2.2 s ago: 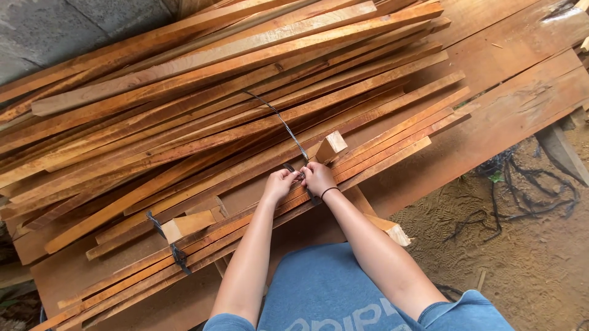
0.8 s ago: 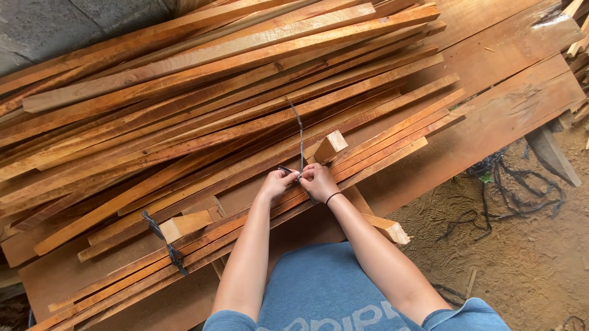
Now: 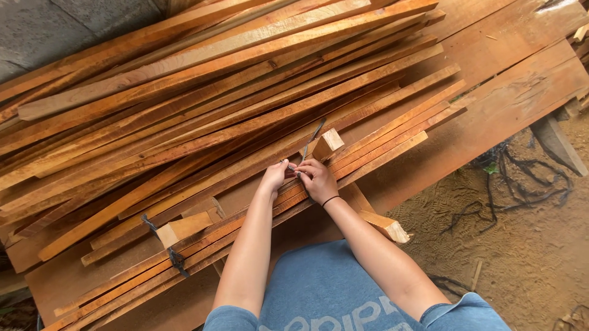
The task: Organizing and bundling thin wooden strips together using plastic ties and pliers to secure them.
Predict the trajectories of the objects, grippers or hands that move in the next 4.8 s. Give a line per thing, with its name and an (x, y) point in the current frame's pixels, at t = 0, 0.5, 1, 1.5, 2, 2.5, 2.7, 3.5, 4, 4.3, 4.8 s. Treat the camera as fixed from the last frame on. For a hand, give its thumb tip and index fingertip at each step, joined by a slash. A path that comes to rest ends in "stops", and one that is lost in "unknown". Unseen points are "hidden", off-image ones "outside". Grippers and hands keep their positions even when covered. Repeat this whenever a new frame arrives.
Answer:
bundle of thin wooden strips: (267, 208) (267, 208) (267, 208) (267, 208) (267, 214) (276, 231) (277, 236) (276, 245) (257, 221) (256, 224) (262, 219)
black plastic tie: (297, 169) (299, 172) (299, 174) (300, 172) (305, 168) (327, 188) (327, 195) (323, 224) (301, 185) (301, 187) (302, 192)
left hand: (289, 159)/(298, 164) (290, 157)/(297, 164) (286, 154)/(292, 159) (282, 148)/(288, 152) (251, 197)/(251, 204) (263, 229)/(257, 220) (271, 240)/(264, 230) (235, 263)/(257, 244) (231, 225)/(242, 222) (229, 226)/(242, 223) (229, 229)/(245, 226)
right hand: (300, 176)/(296, 172) (307, 182)/(304, 182) (298, 191)/(305, 192) (301, 196)/(310, 198) (261, 191)/(285, 189) (280, 231)/(291, 204) (286, 243)/(293, 210) (278, 252)/(281, 227) (282, 228)/(263, 197) (275, 237)/(261, 198) (255, 216)/(267, 201)

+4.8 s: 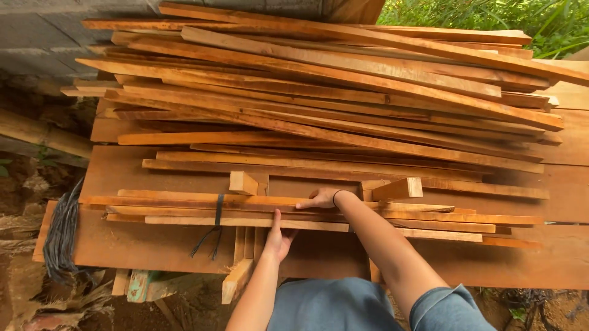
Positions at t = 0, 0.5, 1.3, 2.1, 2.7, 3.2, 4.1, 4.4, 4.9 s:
bundle of thin wooden strips: (304, 213) (301, 223) (301, 236) (308, 220) (293, 215) (296, 216) (303, 214) (333, 217) (471, 224)
black plastic tie: (353, 211) (353, 215) hidden (359, 209) (353, 204) (354, 222) (382, 224) (419, 240) (569, 283)
left hand: (277, 203)/(284, 210) (273, 222)/(280, 227) (277, 237)/(293, 235) (257, 225)/(286, 210) (252, 209)/(269, 214) (233, 224)/(257, 215) (229, 233)/(250, 219) (242, 225)/(262, 214) (352, 223)/(360, 213)
right hand: (299, 207)/(311, 202) (298, 230)/(314, 203) (298, 233)/(315, 225) (307, 236)/(321, 204) (312, 237)/(312, 199) (308, 219)/(324, 211) (321, 226)/(341, 214) (363, 233)/(381, 223) outside/(562, 272)

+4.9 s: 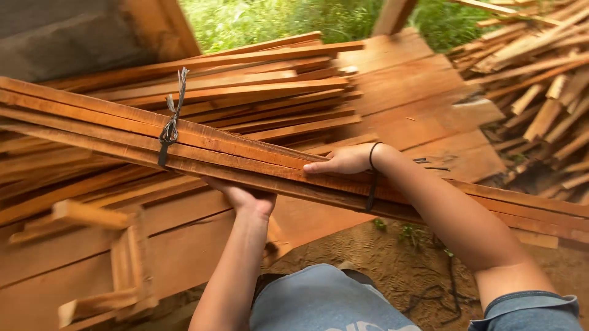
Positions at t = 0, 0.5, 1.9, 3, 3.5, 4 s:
bundle of thin wooden strips: (285, 173) (388, 156) (415, 104) (431, 102) (431, 121) (431, 121)
black plastic tie: (372, 190) (451, 204) (439, 142) (467, 133) (445, 133) (445, 133)
left hand: (211, 214)/(233, 207) (330, 154)/(338, 162) (410, 59)/(399, 87) (421, 97)/(407, 77) (355, 116)/(339, 93) (229, 161)/(203, 143)
right hand: (306, 171)/(326, 176) (436, 150)/(431, 171) (439, 85)/(439, 114) (431, 110)/(449, 90) (373, 131)/(389, 104) (262, 163)/(271, 135)

